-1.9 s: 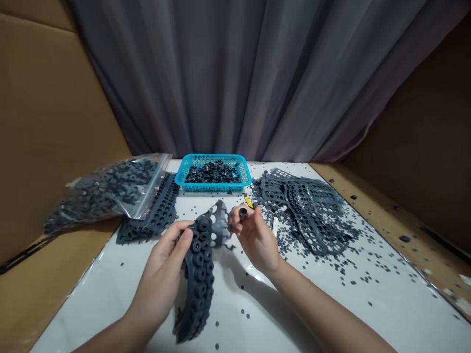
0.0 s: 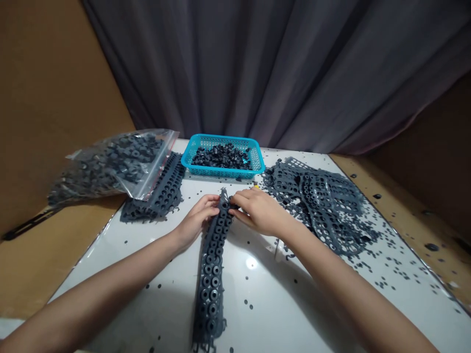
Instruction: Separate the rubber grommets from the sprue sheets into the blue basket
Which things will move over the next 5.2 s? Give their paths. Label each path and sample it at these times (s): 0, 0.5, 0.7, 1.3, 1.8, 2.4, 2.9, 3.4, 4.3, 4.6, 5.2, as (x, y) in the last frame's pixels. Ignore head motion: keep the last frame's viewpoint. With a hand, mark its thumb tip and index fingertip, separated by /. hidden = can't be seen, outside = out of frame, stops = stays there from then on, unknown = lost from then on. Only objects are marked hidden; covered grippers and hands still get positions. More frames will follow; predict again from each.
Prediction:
dark rubber grommet sprue strip: (213, 265) (226, 241) (231, 260) (219, 352) (186, 262) (200, 257) (209, 250) (211, 251) (207, 256) (207, 254) (205, 258)
left hand: (219, 208)/(222, 199) (223, 211)/(225, 201) (234, 258)/(249, 219) outside/(227, 304) (227, 214)/(227, 211) (218, 199)/(213, 209) (211, 191)/(215, 204) (218, 202)/(218, 205) (224, 206)/(224, 208) (226, 211)/(229, 205) (224, 205)/(225, 210)
right hand: (230, 211)/(233, 212) (259, 216)/(252, 210) (281, 241)/(267, 229) outside (228, 218)/(236, 225) (230, 200)/(237, 208) (245, 187)/(240, 199) (236, 147)/(237, 151) (224, 215)/(231, 213) (227, 212)/(234, 213) (221, 211)/(230, 221)

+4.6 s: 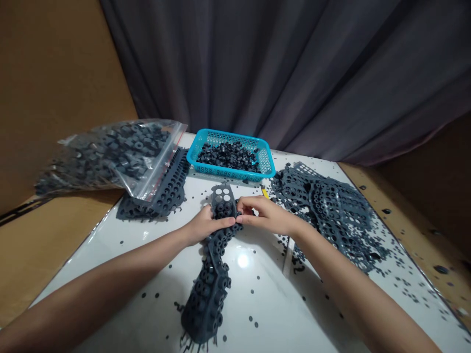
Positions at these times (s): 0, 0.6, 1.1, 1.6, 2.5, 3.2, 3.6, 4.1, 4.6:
dark rubber grommet sprue strip: (213, 265) (211, 270) (209, 266) (213, 260) (214, 264) (207, 261) (205, 252) (210, 251) (215, 255)
black rubber grommets: hidden hidden hidden (246, 209) hidden hidden (254, 199) hidden hidden
left hand: (235, 218)/(237, 210) (233, 211)/(233, 216) (226, 203)/(226, 211) (229, 208)/(230, 208) (242, 221)/(243, 217) (231, 203)/(220, 221) (223, 194)/(224, 205) (222, 213)/(223, 203) (224, 209)/(225, 200)
right hand: (238, 219)/(244, 220) (231, 218)/(240, 230) (234, 204)/(238, 214) (240, 212)/(243, 216) (240, 223)/(252, 231) (242, 204)/(245, 214) (254, 195)/(251, 206) (249, 163)/(248, 160) (235, 193)/(239, 191)

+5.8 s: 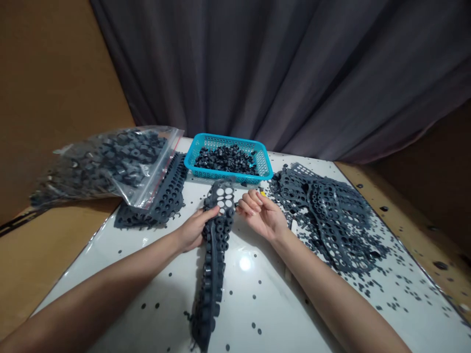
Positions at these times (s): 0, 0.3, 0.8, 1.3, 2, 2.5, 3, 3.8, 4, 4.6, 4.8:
dark rubber grommet sprue strip: (213, 259) (216, 262) (213, 259) (218, 264) (216, 260) (215, 260) (224, 267) (214, 264) (216, 263) (214, 269) (215, 268)
black rubber grommets: hidden (241, 205) hidden hidden hidden (253, 198) hidden hidden hidden hidden hidden
left hand: (223, 208)/(225, 218) (223, 210)/(223, 211) (221, 203)/(220, 209) (231, 221)/(231, 215) (228, 219)/(225, 213) (223, 209)/(222, 206) (229, 225)/(227, 212) (220, 220)/(222, 210) (223, 220)/(224, 210) (229, 224)/(230, 215) (227, 223)/(230, 216)
right hand: (254, 194)/(258, 209) (237, 208)/(240, 213) (228, 219)/(233, 218) (231, 221)/(238, 226) (249, 200)/(257, 210) (256, 194)/(252, 205) (257, 161)/(253, 171) (229, 231)/(232, 222) (227, 228)/(235, 224) stops

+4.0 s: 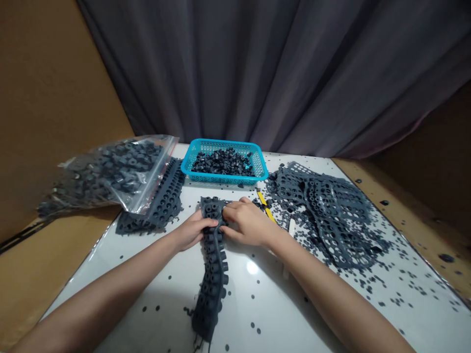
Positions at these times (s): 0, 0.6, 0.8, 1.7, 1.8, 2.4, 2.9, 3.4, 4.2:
dark rubber grommet sprue strip: (213, 265) (211, 270) (212, 269) (208, 261) (204, 260) (213, 249) (215, 250) (213, 253) (207, 247)
left hand: (218, 222)/(220, 212) (224, 226)/(226, 217) (223, 224)/(226, 218) (222, 220)/(224, 219) (220, 216)/(221, 218) (217, 208)/(217, 211) (219, 211)/(221, 208) (218, 215)/(221, 215) (215, 208)/(216, 215)
right hand: (223, 229)/(231, 226) (227, 229)/(231, 227) (224, 228)/(231, 224) (230, 212)/(235, 218) (241, 200)/(247, 210) (238, 165)/(243, 167) (226, 222)/(228, 215) (225, 222)/(234, 224) (253, 177)/(257, 191)

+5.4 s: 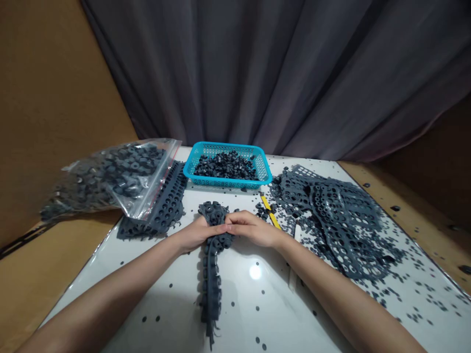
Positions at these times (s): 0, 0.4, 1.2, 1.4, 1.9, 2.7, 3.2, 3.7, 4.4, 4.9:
dark rubber grommet sprue strip: (210, 260) (202, 259) (205, 258) (205, 258) (203, 260) (211, 254) (222, 259) (254, 239) (253, 239) (231, 247)
left hand: (228, 227)/(230, 224) (224, 223)/(226, 220) (222, 219)/(226, 218) (222, 218)/(225, 216) (223, 217)/(223, 221) (220, 218)/(221, 216) (214, 273)/(224, 250) (202, 279)/(192, 282) (199, 293)/(196, 306) (215, 340)/(235, 261)
right hand: (225, 228)/(236, 234) (230, 221)/(235, 225) (221, 229)/(229, 228) (222, 226)/(228, 231) (225, 223)/(230, 231) (242, 173)/(242, 165) (231, 233)/(227, 230) (258, 205)/(257, 202) (257, 204)/(256, 202) (260, 224)/(260, 214)

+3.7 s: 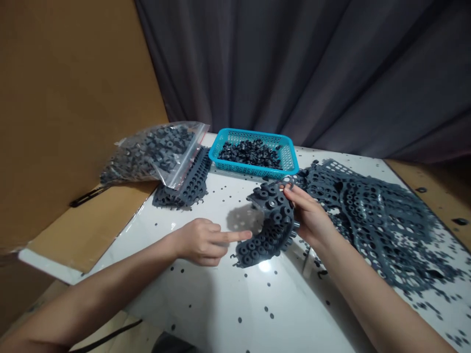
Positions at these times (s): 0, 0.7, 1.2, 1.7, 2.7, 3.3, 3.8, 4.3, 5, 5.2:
dark rubber grommet sprue strip: (274, 222) (273, 221) (255, 218) (247, 265) (237, 245) (228, 239) (227, 239) (222, 235) (237, 239) (235, 239)
left hand: (221, 247)/(212, 247) (217, 259)/(214, 267) (235, 286)/(254, 236) unknown
right hand: (282, 189)/(281, 188) (281, 189)/(280, 188) (289, 197)/(288, 191) (273, 217)/(278, 215) (253, 219)/(257, 224) (252, 224)/(258, 225) (248, 227)/(255, 228) (267, 203)/(271, 215) (264, 181)/(266, 180) (252, 219)/(258, 214)

